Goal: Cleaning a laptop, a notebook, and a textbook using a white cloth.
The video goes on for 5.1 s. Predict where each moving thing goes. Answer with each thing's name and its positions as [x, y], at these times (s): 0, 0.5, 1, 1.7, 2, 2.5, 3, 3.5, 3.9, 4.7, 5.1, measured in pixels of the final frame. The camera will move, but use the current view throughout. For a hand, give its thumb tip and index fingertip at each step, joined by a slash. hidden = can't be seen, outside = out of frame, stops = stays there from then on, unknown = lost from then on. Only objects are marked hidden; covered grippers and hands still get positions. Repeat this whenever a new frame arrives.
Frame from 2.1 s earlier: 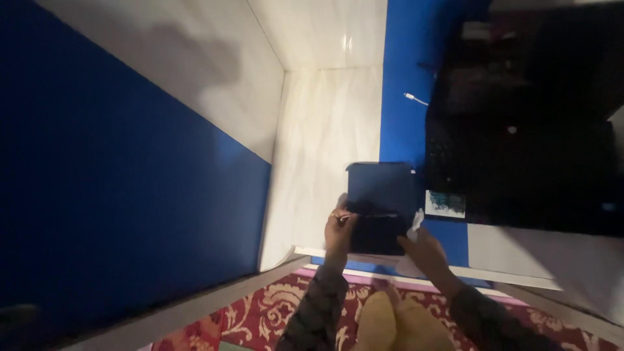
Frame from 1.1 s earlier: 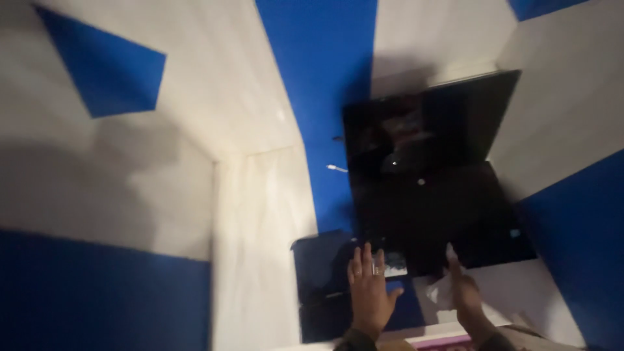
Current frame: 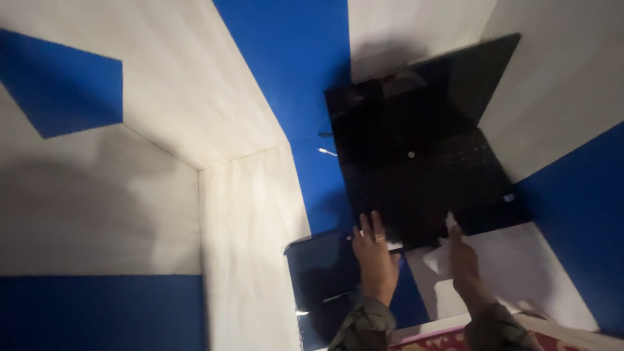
dark blue notebook: [326, 288] [340, 281] [355, 280] [495, 303] [514, 327] [474, 306] [387, 308] [370, 290] [370, 290] hidden hidden
black laptop: [417, 151] [344, 155] [344, 155] [344, 155] [344, 155] [344, 155] [344, 155] [344, 155] [344, 155] hidden hidden
white cloth: [440, 252] [394, 263] [400, 269] [555, 327] [582, 346] [530, 306] [396, 277] [383, 283] [312, 286] [146, 318] outside
left hand: [401, 254]/[375, 214] [320, 272]/[295, 261] [344, 268]/[331, 264] [460, 268]/[447, 256] [481, 293]/[466, 266] [443, 288]/[418, 256] [366, 327]/[357, 311] [344, 315]/[330, 296] [294, 285]/[299, 278] [134, 332]/[133, 332] outside
right hand: [464, 225]/[458, 243] [385, 271]/[397, 269] [393, 278]/[405, 268] [535, 326]/[564, 332] [560, 350]/outside [519, 315]/[542, 300] [412, 293]/[404, 274] [387, 298]/[389, 287] [303, 282]/[314, 263] [142, 309]/[135, 301] outside

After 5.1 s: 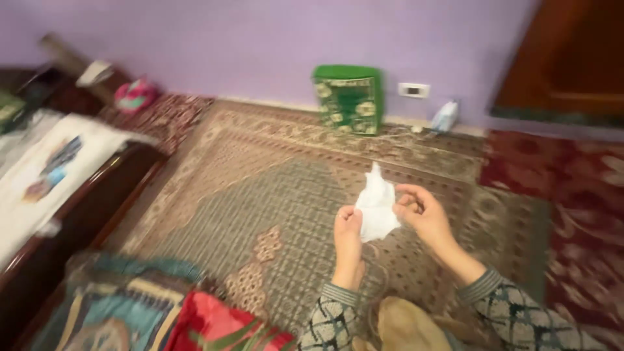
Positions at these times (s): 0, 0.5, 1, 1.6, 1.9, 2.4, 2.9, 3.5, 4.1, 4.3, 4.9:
white cloth: [376, 207] [246, 196] [161, 192] [116, 171] [94, 172] [57, 153] [58, 154] [98, 164] [82, 161] [69, 152] [42, 110]
purple and yellow General Knowledge textbook: [36, 191] [36, 191] [36, 191] [36, 191] [36, 191] [36, 191] [36, 191] [91, 203] [69, 183] [51, 164] [43, 121]
left hand: [358, 216]/[359, 213] [242, 206]/[243, 204] [149, 193]/[153, 191] [109, 173]/[101, 172] [84, 170]/[84, 169] [46, 153]/[52, 152] [79, 182]/[81, 185] [103, 200]/[98, 212] [70, 183]/[72, 187] [52, 169]/[53, 170] [40, 132]/[44, 126]
right hand: [395, 210]/[397, 192] [247, 193]/[245, 198] [164, 180]/[165, 180] [119, 161]/[118, 160] [93, 160]/[92, 162] [59, 146]/[58, 147] [61, 149]/[60, 151] [101, 156]/[102, 157] [85, 152]/[86, 153] [70, 146]/[76, 147] [44, 119]/[42, 112]

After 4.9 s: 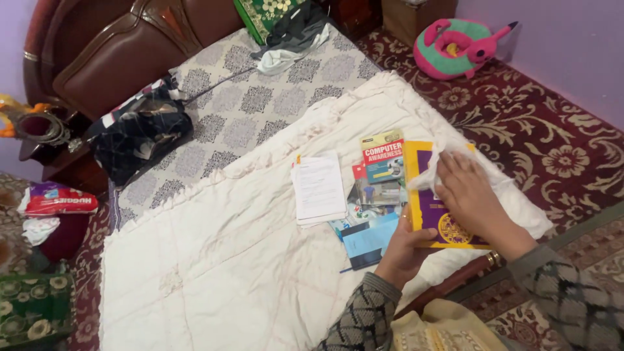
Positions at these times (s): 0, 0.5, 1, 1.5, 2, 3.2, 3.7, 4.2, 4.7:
white cloth: [447, 161] [478, 125] [465, 109] [454, 120] [428, 164] [452, 136] [451, 133] [429, 162] [433, 182]
purple and yellow General Knowledge textbook: [444, 197] [502, 189] [501, 162] [487, 147] [452, 144] [458, 162] [466, 159] [507, 158] [475, 143]
left hand: [436, 233]/[427, 199] [468, 226]/[458, 179] [459, 210]/[448, 165] [451, 201]/[444, 171] [394, 177]/[414, 152] [401, 176]/[429, 167] [393, 174]/[432, 161] [393, 173]/[455, 160] [372, 174]/[425, 156]
right hand: [440, 187]/[440, 161] [456, 157]/[458, 122] [445, 151]/[446, 108] [442, 157]/[439, 115] [428, 199]/[418, 164] [439, 172]/[444, 132] [442, 179]/[444, 140] [439, 189]/[431, 170] [430, 222]/[414, 194]

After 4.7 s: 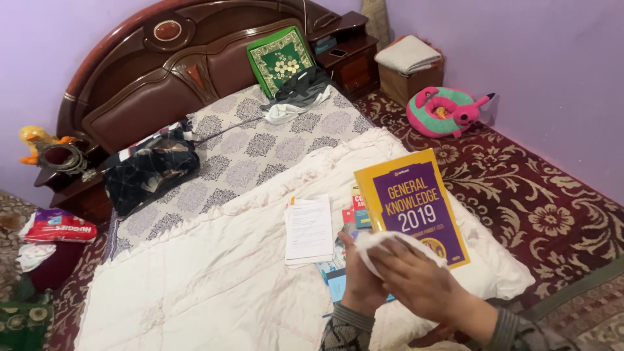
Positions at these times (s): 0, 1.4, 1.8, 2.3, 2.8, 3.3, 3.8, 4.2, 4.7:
white cloth: [390, 246] [410, 186] [452, 175] [435, 174] [398, 203] [363, 240] [380, 235] [365, 224] [367, 264]
purple and yellow General Knowledge textbook: [413, 214] [420, 238] [404, 220] [392, 217] [390, 238] [396, 233] [385, 235] [404, 240] [383, 234]
left hand: [339, 234]/[388, 222] [412, 260]/[397, 227] [391, 244]/[382, 220] [379, 236]/[368, 216] [352, 223]/[388, 205] [340, 228]/[379, 202] [347, 234]/[371, 210] [356, 233]/[376, 210] [349, 235]/[372, 216]
right hand: [387, 284]/[372, 255] [420, 170]/[423, 157] [463, 174]/[449, 168] [433, 201]/[425, 191] [401, 233]/[399, 233] [366, 288]/[350, 247] [392, 275]/[381, 236] [367, 237]/[362, 199] [384, 274]/[370, 237]

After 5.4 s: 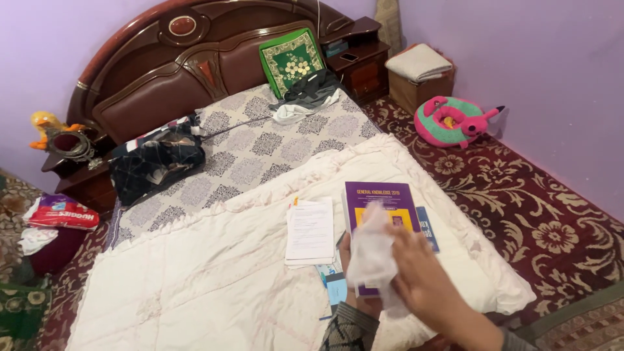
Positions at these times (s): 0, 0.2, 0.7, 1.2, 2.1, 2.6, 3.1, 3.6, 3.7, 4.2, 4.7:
white cloth: [373, 255] [350, 250] [383, 245] [375, 203] [362, 224] [396, 190] [386, 248] [352, 265] [361, 265] [350, 269] [425, 194]
purple and yellow General Knowledge textbook: [384, 238] [394, 236] [376, 239] [397, 246] [398, 246] [391, 241] [358, 234] [374, 237] [373, 238] [373, 235] [383, 218]
left hand: [350, 233]/[373, 214] [355, 236]/[382, 217] [343, 234]/[371, 216] [357, 235]/[383, 218] [362, 237]/[391, 223] [345, 237]/[366, 223] [326, 237]/[350, 213] [335, 236]/[361, 213] [336, 237]/[364, 214] [342, 234]/[357, 210] [346, 227]/[338, 210]
right hand: [393, 272]/[387, 238] [370, 264]/[357, 227] [396, 265]/[400, 231] [387, 219]/[390, 184] [392, 237]/[364, 217] [397, 208]/[403, 180] [401, 272]/[395, 236] [367, 297]/[348, 256] [375, 303]/[357, 261] [375, 299]/[342, 266] [408, 231]/[417, 185]

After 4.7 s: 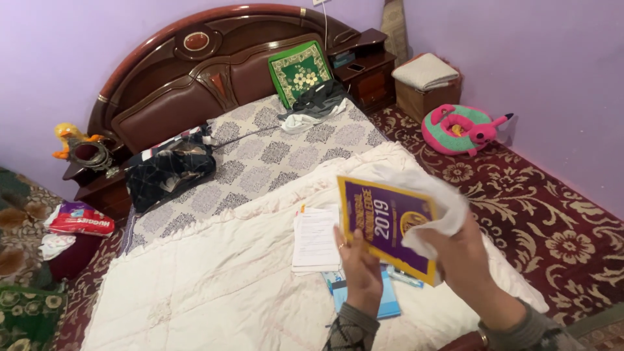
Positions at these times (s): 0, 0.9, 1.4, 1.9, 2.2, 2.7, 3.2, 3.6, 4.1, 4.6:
white cloth: [431, 200] [389, 246] [392, 220] [385, 210] [362, 232] [372, 255] [396, 236] [405, 218] [385, 256] [399, 235]
purple and yellow General Knowledge textbook: [390, 224] [383, 236] [408, 257] [407, 260] [417, 255] [413, 249] [422, 259] [420, 273] [405, 252] [412, 264]
left hand: [354, 232]/[346, 216] [352, 239]/[373, 220] [357, 241]/[382, 221] [350, 237]/[389, 220] [356, 244]/[386, 223] [342, 240]/[382, 220] [359, 255]/[391, 239] [375, 247]/[402, 230] [361, 243]/[387, 222] [358, 242]/[384, 226]
right hand: [414, 236]/[422, 191] [390, 296]/[376, 247] [377, 250]/[376, 211] [378, 217]/[377, 187] [362, 254]/[341, 227] [377, 298]/[367, 252] [401, 268]/[403, 226] [405, 230]/[407, 194] [393, 270]/[386, 233] [390, 233]/[395, 195]

